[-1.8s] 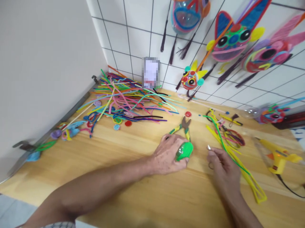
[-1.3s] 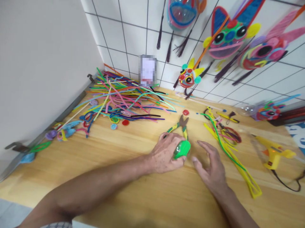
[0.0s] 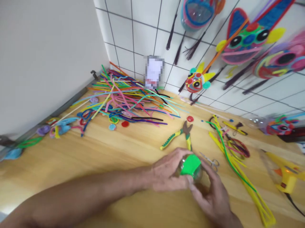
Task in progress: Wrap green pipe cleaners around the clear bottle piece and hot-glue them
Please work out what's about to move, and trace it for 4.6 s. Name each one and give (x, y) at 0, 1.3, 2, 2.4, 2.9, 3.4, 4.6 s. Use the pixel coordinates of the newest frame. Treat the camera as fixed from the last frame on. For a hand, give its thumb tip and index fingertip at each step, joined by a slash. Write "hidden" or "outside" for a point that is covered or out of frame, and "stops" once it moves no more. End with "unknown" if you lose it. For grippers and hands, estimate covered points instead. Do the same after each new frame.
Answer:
clear bottle piece wrapped with green pipe cleaners: (190, 167) (190, 162) stops
left hand: (191, 183)/(194, 156) (195, 178)/(192, 147) (192, 170)/(192, 149) stops

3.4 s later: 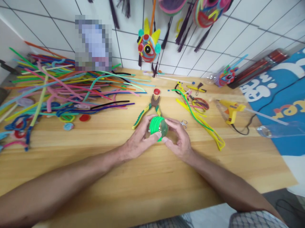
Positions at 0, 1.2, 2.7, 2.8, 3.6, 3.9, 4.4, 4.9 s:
left hand: (161, 133)/(159, 119) (161, 135)/(159, 118) (163, 140)/(161, 120) (163, 141)/(161, 120) (163, 139)/(161, 119) (162, 136)/(158, 118) stops

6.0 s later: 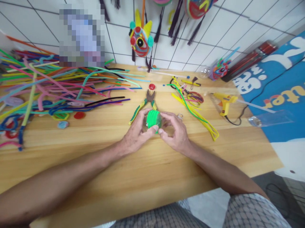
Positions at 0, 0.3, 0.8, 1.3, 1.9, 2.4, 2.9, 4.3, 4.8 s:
right hand: (159, 129)/(158, 115) (159, 129)/(159, 115) (159, 130)/(159, 115) (159, 130)/(159, 115) (159, 130)/(158, 115) (159, 130)/(158, 115) (159, 129)/(159, 115) (159, 127)/(163, 118) (159, 128)/(164, 119)

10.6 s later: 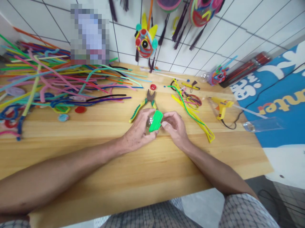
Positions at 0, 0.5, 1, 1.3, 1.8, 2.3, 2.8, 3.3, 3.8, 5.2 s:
clear bottle piece wrapped with green pipe cleaners: (155, 121) (155, 122) (156, 122) (156, 122) (156, 121) (155, 121) (155, 121) (154, 120) (153, 123) (157, 139)
left hand: (155, 131)/(158, 112) (156, 131)/(159, 113) (156, 133)/(160, 113) (157, 133)/(160, 114) (156, 132)/(159, 113) (155, 131)/(158, 112) (155, 131)/(158, 112) (156, 129)/(157, 110) (159, 129)/(160, 123) (154, 147)/(154, 145)
right hand: (161, 122)/(163, 118) (160, 123)/(164, 118) (163, 124)/(165, 117) (162, 125)/(164, 119) (162, 123)/(165, 118) (172, 122)/(171, 124) (176, 116)/(174, 120) (170, 118)/(171, 119) (169, 123)/(171, 126) (195, 152)/(193, 145)

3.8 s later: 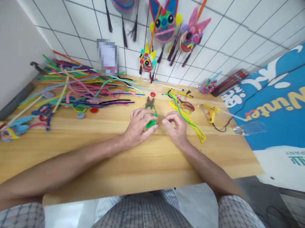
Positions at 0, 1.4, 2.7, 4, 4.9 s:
clear bottle piece wrapped with green pipe cleaners: (151, 120) (154, 136) (146, 119) (149, 117) (143, 115)
left hand: (156, 125)/(157, 120) (151, 136)/(152, 136) (143, 121)/(144, 110) (151, 119)/(146, 111) (148, 118)/(143, 107)
right hand: (163, 120)/(165, 123) (183, 143)/(183, 139) (146, 129)/(150, 114) unknown

